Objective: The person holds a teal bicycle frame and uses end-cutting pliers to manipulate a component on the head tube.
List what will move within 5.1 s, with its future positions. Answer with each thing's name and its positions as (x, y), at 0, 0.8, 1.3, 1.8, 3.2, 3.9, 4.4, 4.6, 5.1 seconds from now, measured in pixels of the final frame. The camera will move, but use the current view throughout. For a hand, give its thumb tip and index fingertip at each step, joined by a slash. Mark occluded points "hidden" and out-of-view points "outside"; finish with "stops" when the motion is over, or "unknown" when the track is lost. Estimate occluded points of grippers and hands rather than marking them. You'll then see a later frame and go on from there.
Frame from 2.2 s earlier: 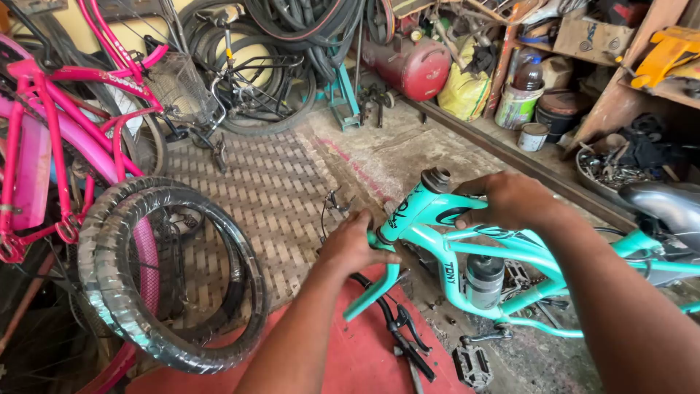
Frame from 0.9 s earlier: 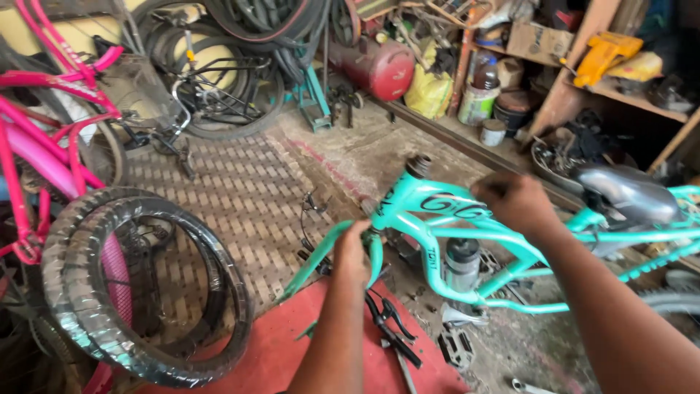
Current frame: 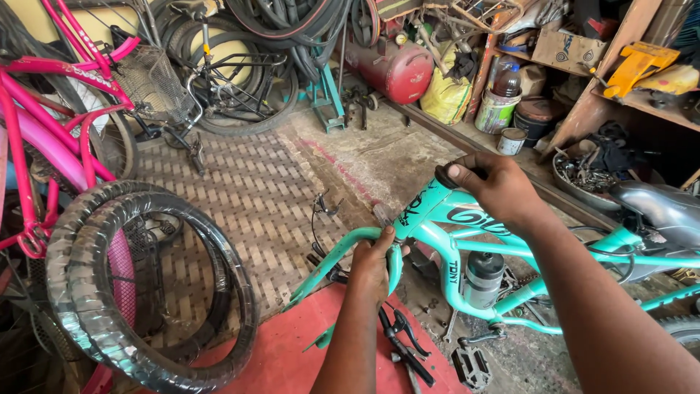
teal bicycle frame: (470, 235) (474, 236) (463, 237) (358, 215) (548, 246) (573, 252) (539, 248) stops
teal bicycle fork: (345, 246) (344, 246) (325, 244) (262, 261) (382, 249) (350, 248) (349, 246) (350, 253) (350, 253)
red-handled pliers: hidden hidden hidden (544, 362) (627, 284) (461, 230) (447, 240) (448, 243) (466, 253)
left hand: (389, 227)/(396, 237) (394, 227)/(397, 232) (374, 219)/(372, 217) (254, 216)/(263, 236) (440, 224)/(403, 234) (457, 239)/(410, 228) (436, 229)/(427, 233) (433, 226)/(426, 235) (435, 231)/(428, 240)
right hand: (451, 174)/(458, 173) (448, 171)/(454, 174) (511, 157)/(507, 161) (553, 256)/(553, 248) (642, 248)/(657, 244) (477, 188)/(473, 193) (459, 206)/(451, 205) (439, 245)/(431, 237) (451, 251)/(454, 262)

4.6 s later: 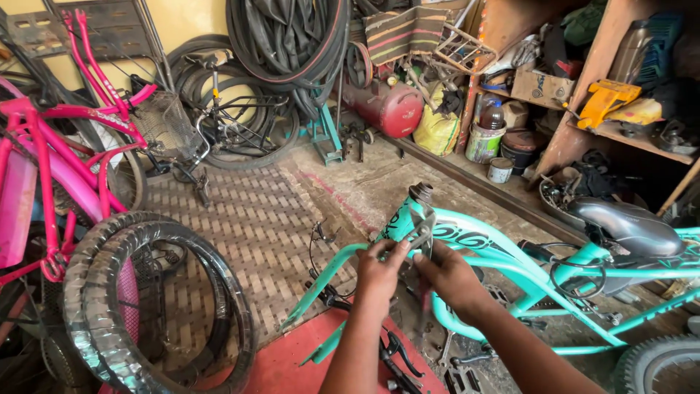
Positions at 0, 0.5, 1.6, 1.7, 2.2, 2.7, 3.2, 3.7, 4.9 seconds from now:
teal bicycle frame: (476, 252) (476, 252) (453, 252) (451, 253) (447, 250) (451, 250) stops
red-handled pliers: (423, 257) (437, 265) (472, 197) (478, 206) (472, 203) (475, 205) (472, 207) (479, 214) (462, 226)
left hand: (407, 242)/(404, 250) (409, 246)/(405, 254) (369, 248)/(374, 250) (368, 248)/(378, 252) (368, 249)/(378, 253) (367, 248)/(377, 252) (366, 242)/(378, 251) (378, 235)/(383, 242) (359, 238)/(387, 251)
right hand: (413, 257)/(408, 252) (422, 263)/(426, 272) (460, 223)/(470, 214) (460, 233)/(473, 225) (456, 227)/(470, 221) (458, 228)/(473, 224) (461, 226)/(469, 225) (505, 240)/(506, 226) (486, 260)/(484, 240)

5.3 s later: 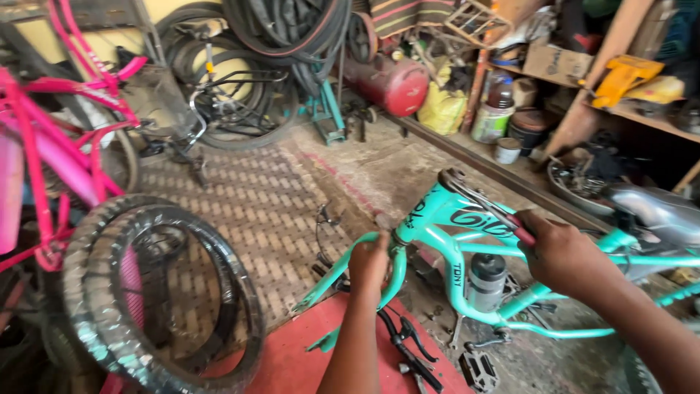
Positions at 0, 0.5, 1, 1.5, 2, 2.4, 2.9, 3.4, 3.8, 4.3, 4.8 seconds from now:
teal bicycle fork: (345, 260) (356, 281) (356, 280) (378, 283) (383, 286) (364, 280) (356, 264) (355, 285) (365, 283) (355, 277) (351, 264)
left hand: (384, 230)/(385, 249) (392, 265)/(385, 237) (386, 265)/(382, 258) (372, 237)/(383, 261) (450, 271)/(420, 253) (387, 253)/(391, 249) (416, 257)/(378, 245) (388, 263)/(384, 238) (407, 276)/(396, 270) (366, 262)/(379, 247) (359, 234)/(380, 248)

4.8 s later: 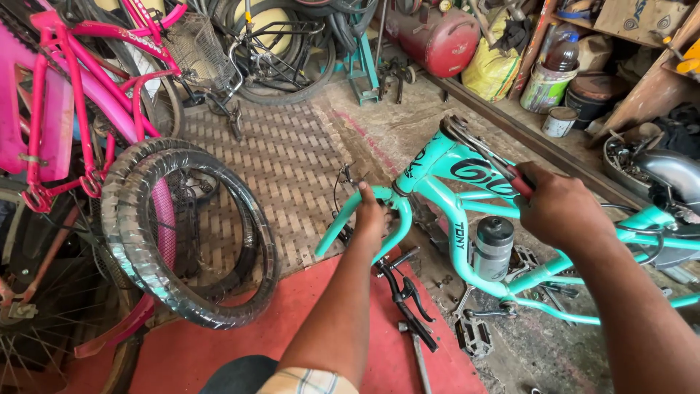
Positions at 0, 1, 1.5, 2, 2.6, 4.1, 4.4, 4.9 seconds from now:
teal bicycle fork: (355, 213) (358, 235) (363, 229) (357, 231) (350, 212) (352, 221) (385, 236) (359, 225)
left hand: (364, 184)/(387, 202) (382, 222)/(391, 197) (390, 220)/(387, 207) (373, 199)/(385, 199) (373, 170)/(390, 199) (360, 210)/(381, 204) (373, 181)/(389, 209) (405, 214)/(377, 185)

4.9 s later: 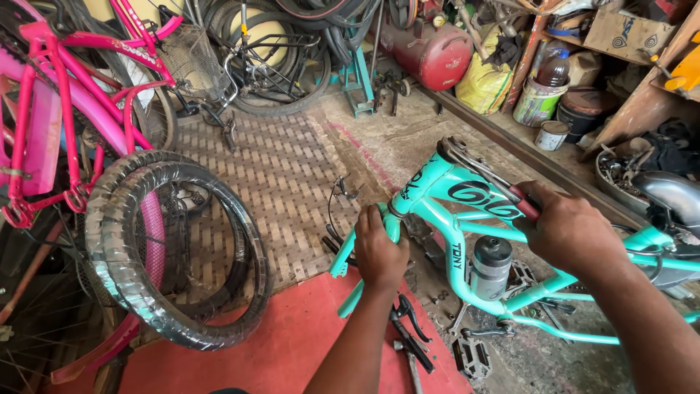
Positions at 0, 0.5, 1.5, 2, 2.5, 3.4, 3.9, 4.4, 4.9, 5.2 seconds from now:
teal bicycle fork: (355, 246) (368, 255) (349, 236) (349, 234) (360, 251) (349, 233) (355, 249) (357, 249) (361, 258) (354, 261)
left hand: (403, 235)/(374, 205) (387, 227)/(384, 210) (366, 204)/(391, 221) (407, 232)/(373, 210) (384, 237)/(383, 219) (359, 212)/(372, 216) (394, 221)/(363, 221) (396, 237)/(380, 205) (422, 251)/(403, 235) (362, 233)/(371, 221)

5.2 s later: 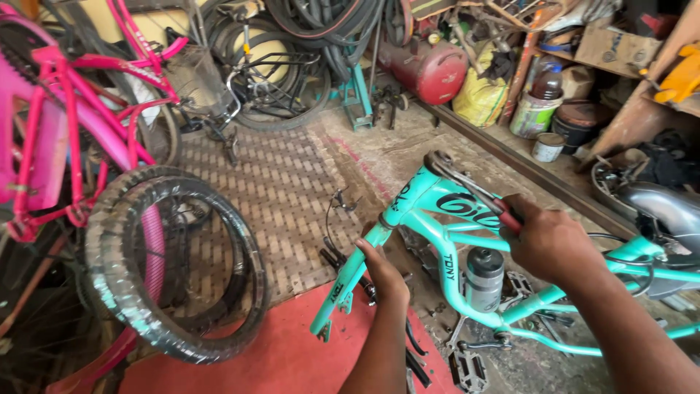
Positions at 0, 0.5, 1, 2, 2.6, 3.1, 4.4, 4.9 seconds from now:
teal bicycle fork: (350, 271) (346, 244) (341, 249) (348, 266) (346, 261) (347, 242) (348, 253) (347, 253)
red-handled pliers: (490, 202) (494, 207) (495, 209) (501, 206) (495, 206) (494, 210) (497, 191) (485, 181)
left hand: (358, 244)/(367, 232) (359, 205)/(382, 224) (413, 250)/(358, 232) (408, 264)/(396, 252) (361, 222)/(380, 227) (360, 208)/(393, 222) (369, 221)/(398, 217) (369, 221)/(396, 218)
right hand: (504, 225)/(506, 204) (506, 231)/(506, 206) (506, 231)/(509, 208) (510, 226)/(512, 204) (505, 229)/(506, 204) (505, 233)/(525, 213) (480, 205)/(508, 221) (460, 184)/(497, 194)

